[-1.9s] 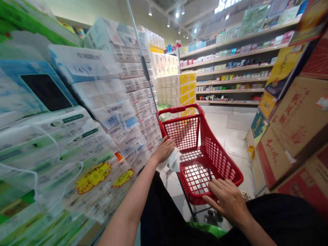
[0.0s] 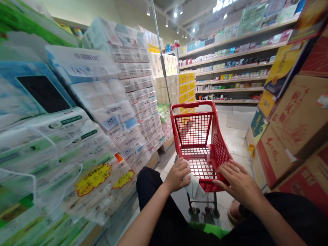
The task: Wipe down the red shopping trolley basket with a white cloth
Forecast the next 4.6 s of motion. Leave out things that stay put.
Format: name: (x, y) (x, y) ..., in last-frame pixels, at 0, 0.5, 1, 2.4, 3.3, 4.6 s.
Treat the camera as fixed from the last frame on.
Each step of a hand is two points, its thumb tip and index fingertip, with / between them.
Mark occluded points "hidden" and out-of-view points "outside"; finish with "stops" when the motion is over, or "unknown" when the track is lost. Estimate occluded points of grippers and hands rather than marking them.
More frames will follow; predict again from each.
white cloth: (193, 186) (198, 178) (224, 175) (226, 189) (222, 182) (196, 192)
left hand: (190, 176)/(190, 176) (194, 169)/(194, 169) (196, 172)/(197, 166) (201, 183)/(190, 179) (191, 181)/(187, 174) (191, 185)/(195, 173)
right hand: (216, 180)/(217, 174) (210, 176)/(209, 174) (202, 182)/(201, 173) (212, 175)/(216, 171) (225, 186)/(221, 172) (194, 179)/(198, 178)

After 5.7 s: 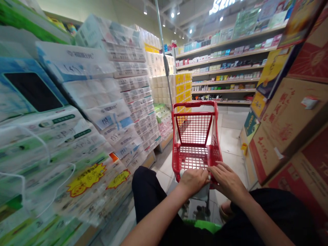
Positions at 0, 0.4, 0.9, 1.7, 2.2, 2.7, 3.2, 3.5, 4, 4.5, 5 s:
white cloth: (195, 195) (181, 177) (204, 191) (196, 185) (198, 186) (184, 164) (197, 188) (176, 154) (191, 179) (187, 172) (179, 179)
left hand: (211, 182)/(204, 177) (186, 178)/(182, 172) (214, 178)/(206, 176) (200, 175)/(196, 175) (199, 183)/(195, 177) (186, 156)/(186, 158) (197, 181)/(193, 178) (179, 147)/(180, 149) (194, 181)/(193, 181) (186, 164)/(187, 167) (202, 173)/(202, 169)
right hand: (210, 180)/(207, 173) (210, 180)/(210, 175) (210, 176)/(210, 175) (202, 180)/(203, 175) (214, 187)/(215, 184) (214, 188)/(218, 185) (213, 189)/(217, 188) (211, 187)/(213, 185) (202, 182)/(205, 179) (214, 173)/(217, 167) (198, 182)/(200, 163)

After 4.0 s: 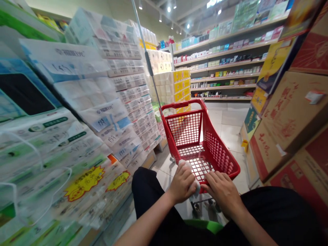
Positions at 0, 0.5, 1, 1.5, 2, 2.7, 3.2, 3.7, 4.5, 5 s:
red shopping trolley: (196, 145) (195, 141) (189, 142) (186, 141) (185, 144) (186, 146) stops
white cloth: (192, 180) (187, 173) (179, 181) (186, 179) (195, 182) (205, 159) (210, 134) (201, 172) (206, 152) (206, 138)
left hand: (195, 183)/(194, 182) (186, 164)/(187, 168) (202, 174)/(203, 169) (179, 162)/(182, 160) (178, 172)/(177, 178) (189, 183)/(180, 182) (191, 184)/(183, 182) (193, 185)/(183, 183) (194, 189)/(183, 187) (192, 185)/(182, 183)
right hand: (203, 183)/(206, 180) (215, 173)/(218, 167) (199, 184)/(200, 163) (185, 176)/(189, 171) (199, 176)/(197, 174) (206, 155)/(201, 152) (221, 141)/(215, 134) (202, 180)/(202, 180) (208, 152)/(206, 154) (208, 142)/(206, 144)

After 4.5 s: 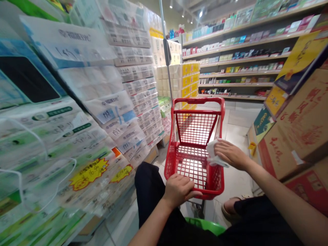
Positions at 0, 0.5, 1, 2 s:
white cloth: (215, 154) (216, 139) (216, 173) (221, 174)
left hand: (201, 193)/(189, 189) (198, 188)/(188, 184) (201, 190)/(190, 186) (208, 189)/(198, 185)
right hand: (218, 154)/(215, 156) (218, 144)/(215, 145) (218, 185)/(214, 184) (220, 193)/(215, 182)

